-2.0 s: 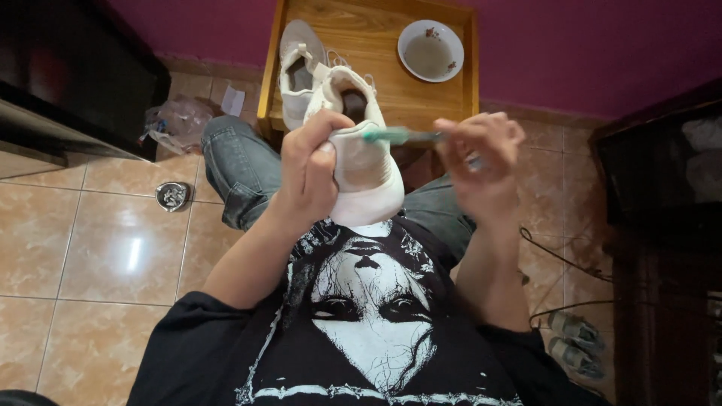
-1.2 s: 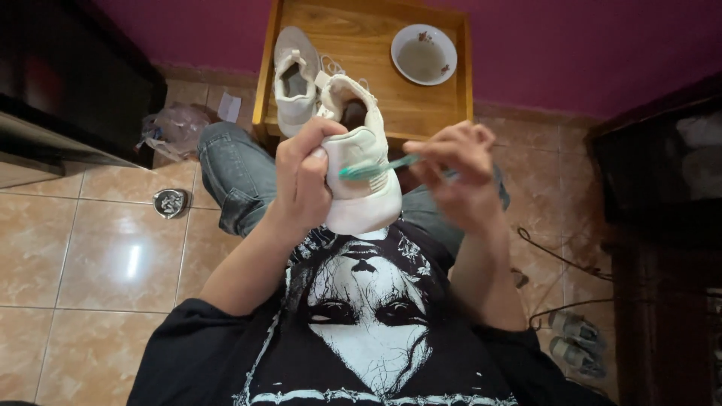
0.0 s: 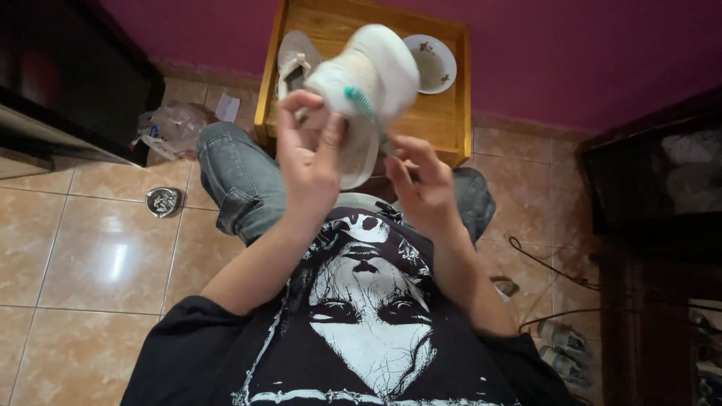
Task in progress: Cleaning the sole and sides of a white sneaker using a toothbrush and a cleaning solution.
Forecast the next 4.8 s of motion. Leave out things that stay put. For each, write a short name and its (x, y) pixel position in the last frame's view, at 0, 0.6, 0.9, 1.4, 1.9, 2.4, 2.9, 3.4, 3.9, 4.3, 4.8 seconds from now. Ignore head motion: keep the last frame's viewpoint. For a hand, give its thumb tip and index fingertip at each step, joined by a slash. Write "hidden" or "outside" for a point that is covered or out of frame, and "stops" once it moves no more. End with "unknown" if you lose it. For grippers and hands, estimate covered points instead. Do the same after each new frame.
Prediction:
white sneaker: (359, 99) (348, 103) (288, 71) (302, 77) (286, 73) (341, 105) (326, 109) (317, 86) (325, 81) (407, 75) (414, 64)
green toothbrush: (380, 133) (401, 135) (351, 141) (352, 134) (363, 134) (408, 133) (385, 158) (422, 129) (412, 139) (454, 123) (468, 122)
left hand: (329, 116)/(311, 102) (312, 105)/(290, 98) (231, 95)/(211, 95) (249, 96)/(220, 100) (231, 89)/(202, 100) (298, 107)/(269, 89) (289, 82)/(277, 68) (251, 86)/(229, 60) (330, 106)/(279, 30) (399, 161)/(324, 62) (389, 188)/(369, 77)
right hand: (389, 162)/(389, 140) (415, 156)/(409, 135) (365, 165)/(360, 148) (362, 157)/(357, 136) (373, 144)/(367, 132) (408, 143)/(411, 131) (392, 165)/(394, 160) (398, 169)/(403, 142) (385, 197)/(394, 158) (432, 162)/(385, 121) (433, 157)/(411, 127)

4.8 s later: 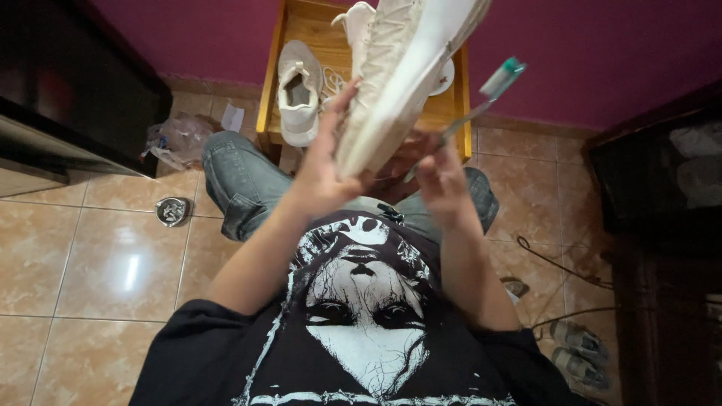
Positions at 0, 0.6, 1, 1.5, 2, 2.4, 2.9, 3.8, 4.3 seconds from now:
white sneaker: (400, 68) (393, 104) (359, 82) (359, 80) (362, 79) (369, 81) (360, 106) (318, 131) (331, 135)
green toothbrush: (460, 122) (537, 123) (491, 129) (494, 122) (502, 120) (493, 122) (455, 118) (401, 75) (403, 66)
left hand: (378, 190)/(355, 83) (309, 103)/(304, 75) (292, 85)/(254, 61) (294, 92)/(242, 64) (297, 93)/(243, 61) (314, 100)/(255, 47) (333, 135)/(286, 82) (305, 115)/(278, 58) (319, 124)/(296, 71)
right hand: (425, 158)/(404, 129) (503, 107)/(508, 126) (454, 117)/(462, 136) (462, 113)/(464, 132) (470, 113)/(471, 131) (465, 116)/(460, 121) (460, 116)/(421, 107) (407, 77)/(420, 78) (398, 63)/(420, 72)

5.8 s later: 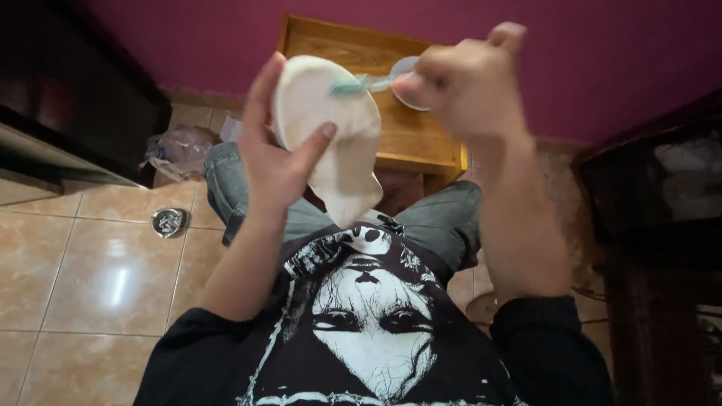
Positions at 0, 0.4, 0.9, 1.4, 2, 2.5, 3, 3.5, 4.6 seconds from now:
green toothbrush: (395, 81) (401, 83) (369, 98) (373, 103) (371, 112) (395, 91) (343, 133) (366, 102) (397, 102)
left hand: (331, 123)/(275, 63) (330, 124)/(276, 65) (334, 127)/(281, 63) (356, 135)/(311, 75) (350, 129)/(299, 79) (336, 129)/(272, 79) (342, 125)/(281, 75) (348, 127)/(300, 75) (338, 130)/(285, 76)
right hand: (392, 84)/(420, 96) (398, 84)/(427, 95) (362, 99)/(414, 107) (375, 109)/(394, 109) (375, 104)/(375, 117) (402, 99)/(405, 110) (338, 134)/(358, 136) (367, 104)/(381, 113) (400, 110)/(402, 121)

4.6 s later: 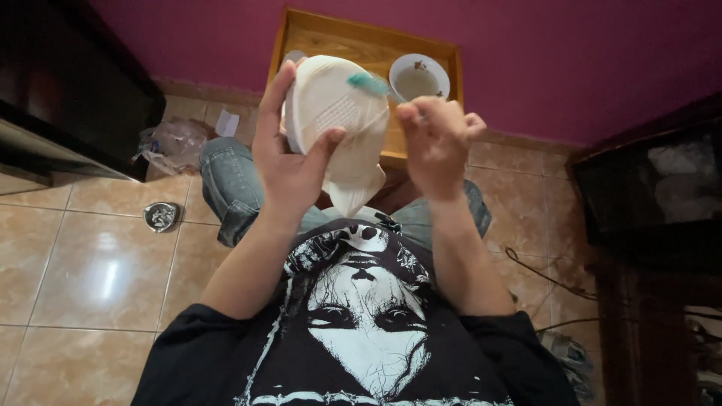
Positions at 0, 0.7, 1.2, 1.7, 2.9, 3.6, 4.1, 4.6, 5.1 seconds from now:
white sneaker: (344, 131) (344, 127) (344, 125) (349, 131) (349, 134) (353, 131) (315, 107) (325, 120) (338, 129)
green toothbrush: (398, 100) (401, 96) (369, 113) (390, 107) (397, 106) (444, 98) (445, 143) (479, 138) (485, 128)
left hand: (339, 127)/(286, 71) (328, 120)/(283, 69) (352, 138)/(276, 63) (349, 128)/(292, 67) (348, 129)/(293, 71) (346, 133)/(278, 77) (247, 97)/(173, 78) (288, 132)/(245, 79) (294, 114)/(236, 70)
right hand: (401, 109)/(402, 120) (402, 103)/(403, 115) (374, 120)/(381, 119) (390, 114)/(394, 120) (394, 114)/(405, 115) (438, 99)/(439, 111) (369, 198)/(426, 144) (440, 194)/(442, 149) (472, 158)/(451, 138)

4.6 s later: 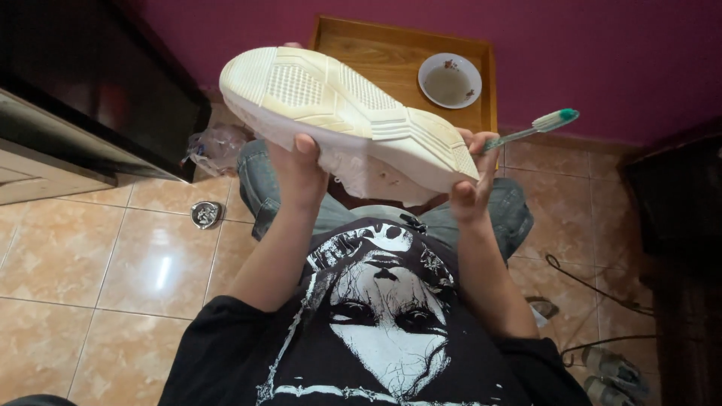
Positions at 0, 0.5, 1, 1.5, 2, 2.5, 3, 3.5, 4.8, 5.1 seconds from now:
white sneaker: (352, 122) (364, 130) (364, 134) (359, 131) (384, 134) (384, 135) (372, 132) (376, 124) (372, 114) (373, 109)
green toothbrush: (510, 138) (517, 127) (500, 124) (491, 126) (521, 125) (525, 122) (520, 139) (501, 134) (474, 144) (477, 143)
left hand: (316, 134)/(278, 85) (321, 117)/(271, 77) (326, 113)/(302, 78) (319, 113)/(294, 76) (312, 130)/(294, 80) (315, 122)/(272, 87) (321, 130)/(278, 72) (337, 101)/(297, 86) (384, 117)/(323, 108) (384, 119)/(323, 104)
right hand: (467, 195)/(471, 149) (501, 158)/(481, 138) (490, 146)/(462, 137) (485, 144)/(444, 138) (521, 140)/(443, 135) (539, 134)/(467, 112) (518, 150)/(455, 121) (487, 124)/(460, 107) (430, 138)/(453, 141) (433, 133)/(458, 139)

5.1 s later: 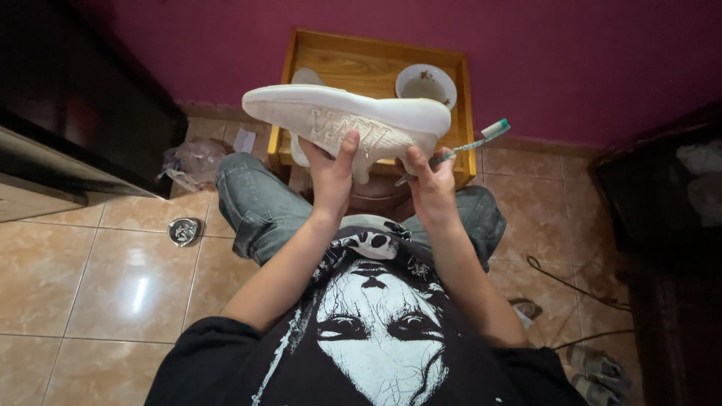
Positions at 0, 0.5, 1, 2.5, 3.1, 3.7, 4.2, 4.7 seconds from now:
white sneaker: (352, 122) (352, 121) (351, 122) (355, 121) (353, 122) (337, 116) (325, 120) (339, 132)
green toothbrush: (455, 151) (458, 148) (457, 147) (467, 145) (470, 141) (413, 129) (393, 143) (446, 112)
left hand: (363, 131)/(301, 118) (365, 129)/(298, 115) (363, 130)/(297, 115) (354, 113)/(292, 108) (352, 126)/(305, 102) (348, 118)/(298, 88) (350, 161)/(329, 129) (335, 160)/(310, 123)
right hand: (412, 144)/(436, 148) (414, 147)/(438, 149) (414, 147)/(438, 148) (424, 143)/(442, 145) (435, 139)/(448, 142) (412, 152)/(420, 118) (401, 176)/(398, 145) (462, 152)/(452, 117)

